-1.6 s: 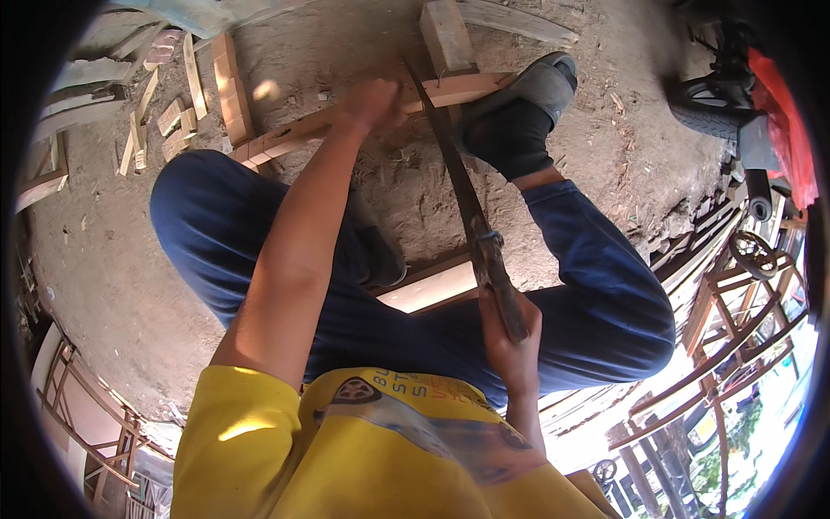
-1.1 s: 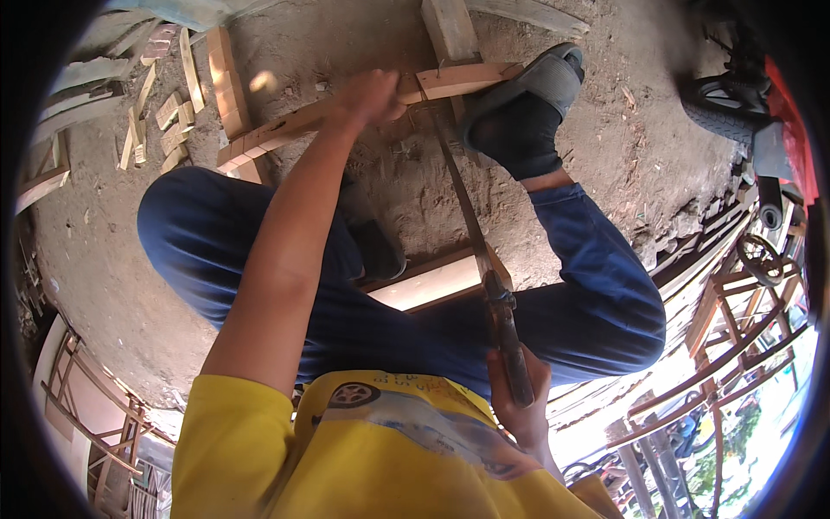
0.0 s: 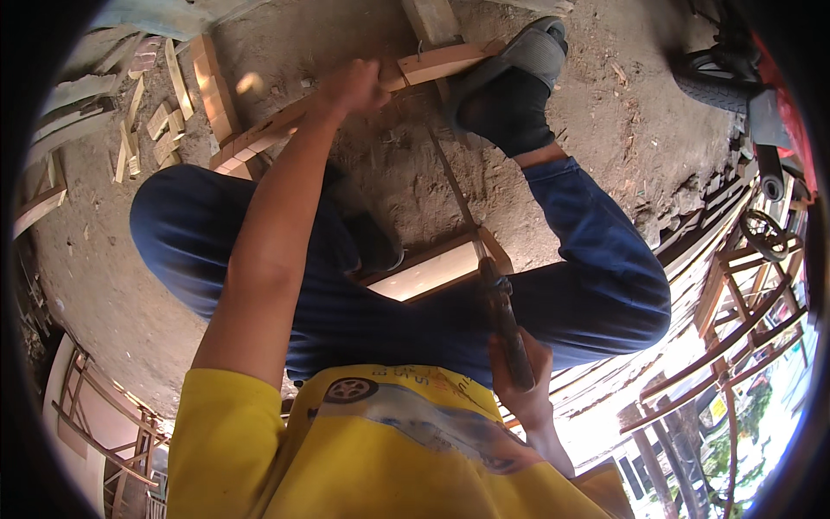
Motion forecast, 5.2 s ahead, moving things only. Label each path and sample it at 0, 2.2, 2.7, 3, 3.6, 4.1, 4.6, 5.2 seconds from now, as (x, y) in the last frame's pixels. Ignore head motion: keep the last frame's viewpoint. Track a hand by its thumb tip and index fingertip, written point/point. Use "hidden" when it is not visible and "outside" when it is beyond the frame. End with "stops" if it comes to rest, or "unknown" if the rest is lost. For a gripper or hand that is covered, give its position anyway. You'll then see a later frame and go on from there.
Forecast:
hand saw: (482, 253) (477, 188) (436, 98) (417, 72) (433, 143) (444, 151) (436, 125) (469, 224)
right hand: (485, 322)/(489, 328) (487, 269)/(492, 277) (447, 160)/(449, 174) (426, 120)/(428, 134) (438, 197)/(443, 211) (441, 199)/(447, 218) (441, 189)/(448, 205) (475, 293)/(484, 310)

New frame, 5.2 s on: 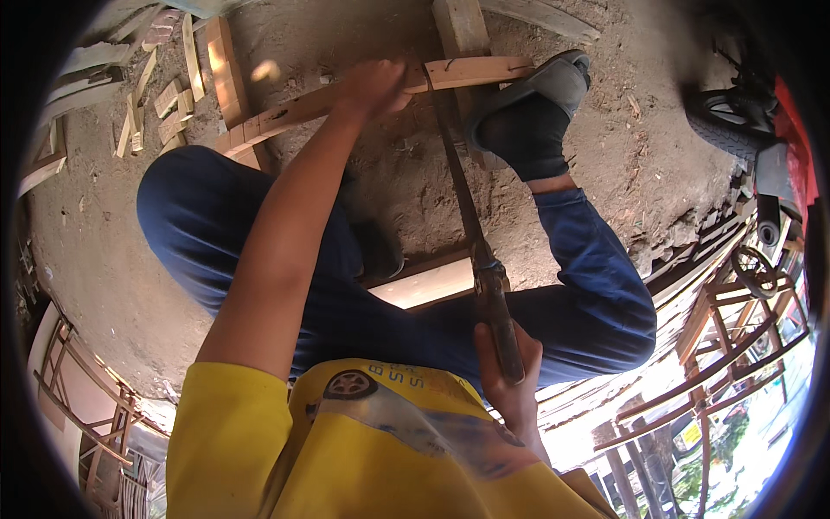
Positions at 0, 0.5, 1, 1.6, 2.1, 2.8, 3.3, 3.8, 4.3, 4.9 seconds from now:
hand saw: (480, 249) (481, 252) (471, 225) (483, 263) (469, 236) (482, 234) (444, 180) (441, 172) (446, 214) (457, 184)
curved wooden plank with nails: (370, 86) (370, 90) (379, 89) (371, 92) (383, 84) (386, 98) (383, 94) (378, 85) (382, 86) (388, 88)
left hand: (402, 89)/(393, 69) (404, 95)/(393, 73) (403, 96)/(393, 73) (402, 60)/(386, 76) (398, 62)/(379, 75) (395, 72)/(377, 86) (390, 74)/(371, 86) (381, 65)/(365, 77) (385, 62)/(367, 78) (392, 67)/(373, 81)
right hand: (480, 317)/(485, 332) (478, 318)/(479, 323) (474, 306)/(477, 309) (481, 325)/(483, 334) (464, 298)/(467, 315) (483, 289)/(483, 299) (454, 255)/(459, 261) (453, 243)/(456, 245) (449, 270)/(453, 280) (460, 281)/(460, 288)

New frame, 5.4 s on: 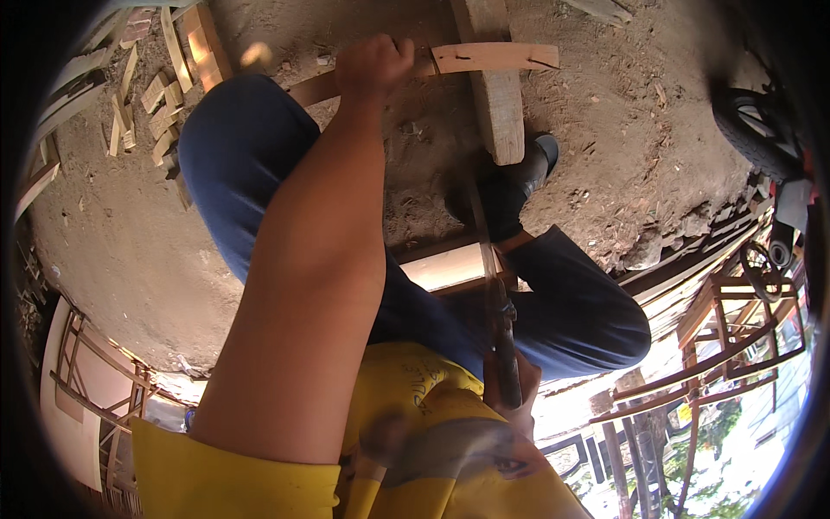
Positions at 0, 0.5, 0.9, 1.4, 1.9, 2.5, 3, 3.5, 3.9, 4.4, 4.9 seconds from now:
hand saw: (493, 279) (492, 244) (466, 240) (485, 296) (465, 261) (468, 261) (457, 230) (448, 175) (452, 207) (468, 278) (453, 163)
left hand: (402, 41)/(382, 53) (401, 38)/(384, 52) (407, 36)/(386, 48) (397, 36)/(377, 47) (383, 36)/(362, 42) (377, 37)/(354, 44) (384, 40)/(361, 37) (376, 42)/(356, 40) (379, 38)/(355, 41) (376, 29)/(351, 41) (383, 40)/(357, 40)
right hand: (488, 329)/(486, 331) (490, 310)/(486, 312) (478, 320)/(474, 312) (482, 345)/(480, 334) (461, 341)/(465, 325) (463, 343)/(468, 326) (457, 303)/(461, 283) (443, 286)/(449, 272) (449, 309)/(454, 281) (460, 334)/(465, 329) (447, 266)/(456, 265)

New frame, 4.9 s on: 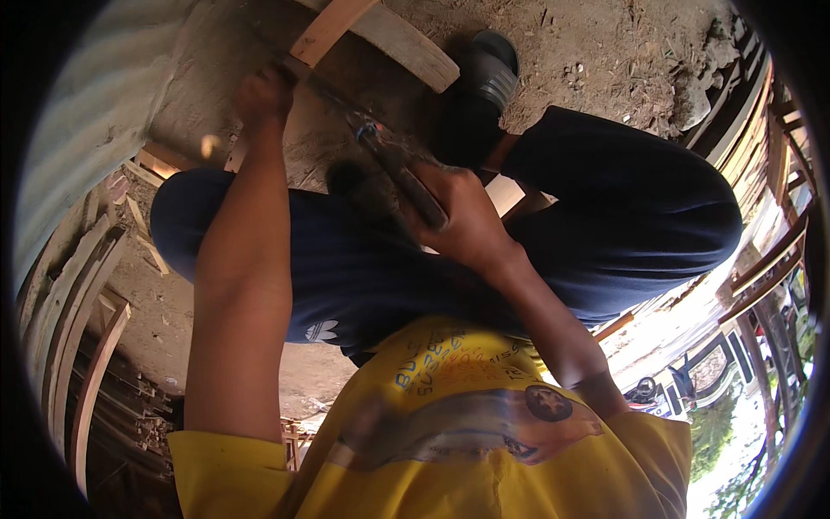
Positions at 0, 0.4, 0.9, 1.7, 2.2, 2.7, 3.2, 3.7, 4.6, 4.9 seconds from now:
hand saw: (363, 130) (362, 132) (408, 181) (424, 166) (410, 178) (396, 181) (400, 179) (398, 181) (393, 174) (405, 174)
curved wooden plank with nails: (280, 78) (286, 79) (265, 75) (260, 86) (256, 91) (256, 91) (256, 91) (256, 91) (256, 91) (277, 73)
long reddish wooden beam: (163, 161) (163, 161) (163, 161) (163, 161) (236, 210) (226, 197) (225, 196) (196, 232) stops
left hand: (276, 71)/(264, 84) (275, 73)/(268, 86) (253, 61)/(246, 74) (212, 129)/(198, 131) (257, 209)/(250, 225) (256, 202)/(250, 219) (247, 202)/(242, 215) outside (249, 122)/(209, 88) (293, 84)/(261, 67)
right hand: (422, 224)/(431, 219) (423, 224)/(426, 216) (446, 247)/(450, 244) (459, 233)/(479, 248) (438, 253)/(463, 262) (425, 246)/(446, 256) (427, 241)/(446, 247) (423, 244)/(437, 248) (425, 241)/(439, 238) (434, 251)/(447, 246)

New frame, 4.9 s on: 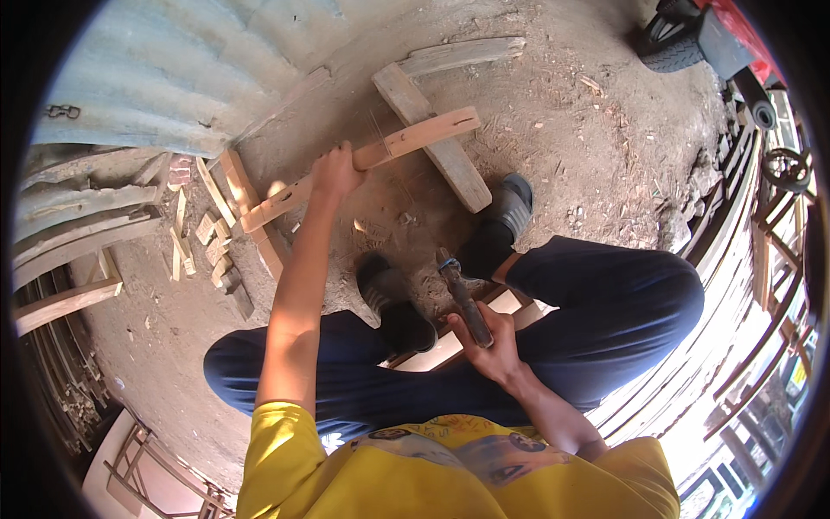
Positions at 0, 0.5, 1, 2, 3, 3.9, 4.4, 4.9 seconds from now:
hand saw: (444, 257) (444, 238) (455, 240) (439, 239) (429, 239) (424, 239) (404, 220) (416, 243)
curved wooden plank with nails: (359, 160) (341, 133) (321, 177) (342, 189) (325, 207) (343, 190) stops
left hand: (366, 174)/(348, 149) (354, 141)/(331, 123) (336, 183)/(328, 158) (339, 160)/(336, 159) (221, 180)/(279, 122) (375, 185)/(360, 172) (375, 186)/(358, 177) (378, 184)/(361, 181)
right hand: (451, 319)/(460, 321) (463, 323)/(479, 322) (479, 319)/(490, 325) (455, 295)/(468, 305) (448, 310)/(462, 316) (444, 291)/(455, 301) (421, 273)/(431, 283) (431, 295)/(440, 304)

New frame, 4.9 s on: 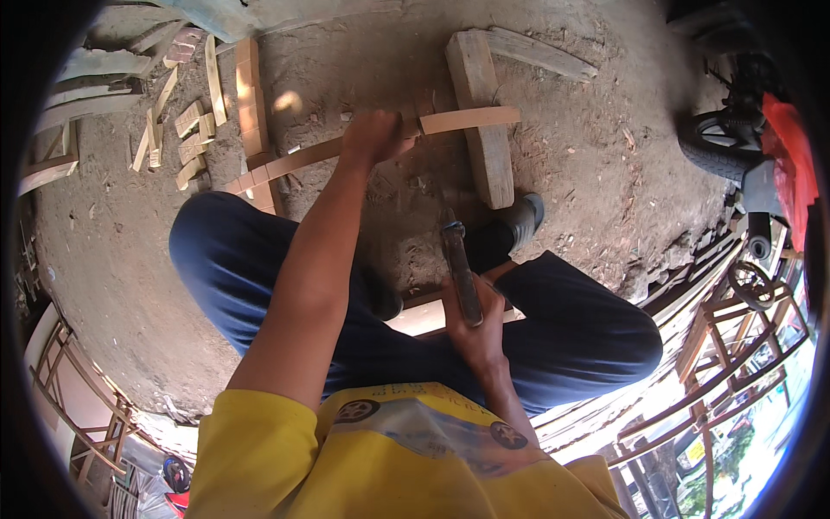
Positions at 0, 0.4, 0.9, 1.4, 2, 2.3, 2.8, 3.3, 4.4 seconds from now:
hand saw: (451, 226) (446, 227) (466, 291) (464, 261) (449, 226) (461, 229) (471, 277) (472, 284) (463, 286)
right hand: (450, 283)/(454, 294) (451, 292)/(456, 307) (464, 338)/(464, 341) (467, 325)/(471, 337) (448, 286)/(451, 298) (461, 294)/(462, 303) (472, 341)/(475, 348) (469, 335)/(474, 342) (467, 341)/(467, 337)

